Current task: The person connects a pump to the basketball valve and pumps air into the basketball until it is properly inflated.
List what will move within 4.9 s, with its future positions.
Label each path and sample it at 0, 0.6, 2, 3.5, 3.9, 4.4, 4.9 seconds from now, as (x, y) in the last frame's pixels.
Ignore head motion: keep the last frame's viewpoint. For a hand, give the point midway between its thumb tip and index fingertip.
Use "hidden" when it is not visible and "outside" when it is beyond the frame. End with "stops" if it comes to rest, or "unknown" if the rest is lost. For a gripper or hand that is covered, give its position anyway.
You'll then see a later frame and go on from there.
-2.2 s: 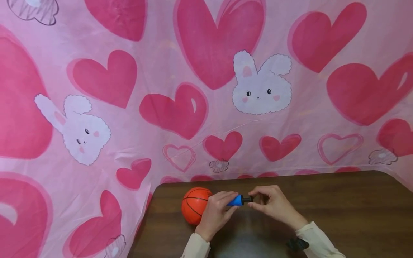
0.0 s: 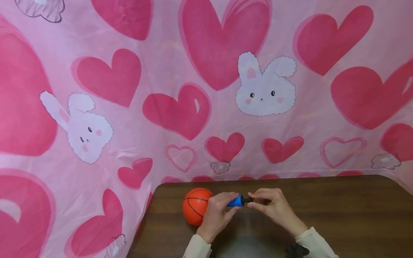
left hand: (242, 203) (242, 204) (234, 199) (242, 205) (239, 202) (235, 200) (235, 200)
right hand: (248, 202) (249, 204) (270, 194) (251, 206) (260, 202) (272, 196) (272, 195)

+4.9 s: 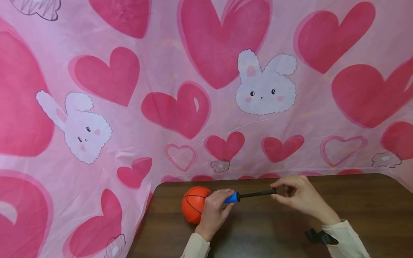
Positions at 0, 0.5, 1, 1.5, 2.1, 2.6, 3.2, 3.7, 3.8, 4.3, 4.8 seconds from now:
right hand: (272, 195) (258, 195) (243, 200) (244, 200) (256, 196) (269, 192) (256, 195) (244, 199) (245, 199) (247, 201) (270, 194)

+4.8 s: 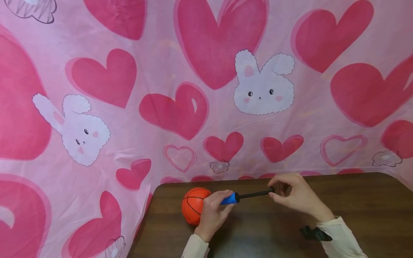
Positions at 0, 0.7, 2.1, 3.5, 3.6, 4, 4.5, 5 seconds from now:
right hand: (269, 195) (249, 199) (270, 198) (270, 198) (271, 197) (249, 201) (249, 204) (271, 197)

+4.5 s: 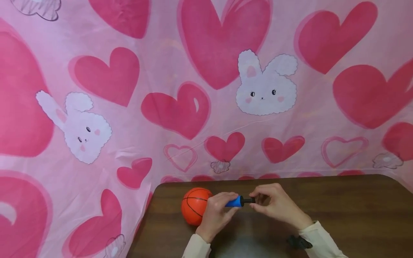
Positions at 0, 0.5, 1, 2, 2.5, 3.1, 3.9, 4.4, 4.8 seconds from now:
small orange basketball: (197, 206) (197, 206) (197, 206) (201, 205) (207, 206) stops
blue hand pump: (231, 202) (227, 200) (231, 202) (237, 200) (242, 200) (239, 210) (240, 210) (241, 210) (243, 210)
left hand: (240, 204) (235, 200) (240, 203) (229, 196) (215, 190) (213, 190) (215, 191) stops
right hand: (251, 205) (273, 197) (247, 202) (256, 199) (261, 198) (260, 205) (246, 215) stops

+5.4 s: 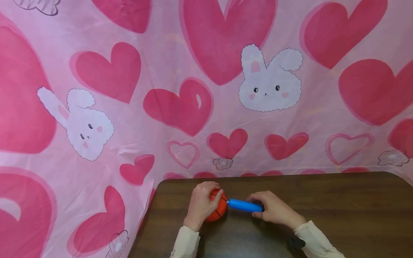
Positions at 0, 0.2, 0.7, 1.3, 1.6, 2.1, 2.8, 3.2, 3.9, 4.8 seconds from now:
blue hand pump: (247, 206) (248, 206) (245, 204) (244, 203) (244, 203) (245, 203) (246, 204) (250, 205) (293, 202) (283, 205)
right hand: (249, 212) (247, 212) (238, 209) (231, 208) (231, 208) (233, 208) (235, 208) (237, 209) (277, 204) (272, 208)

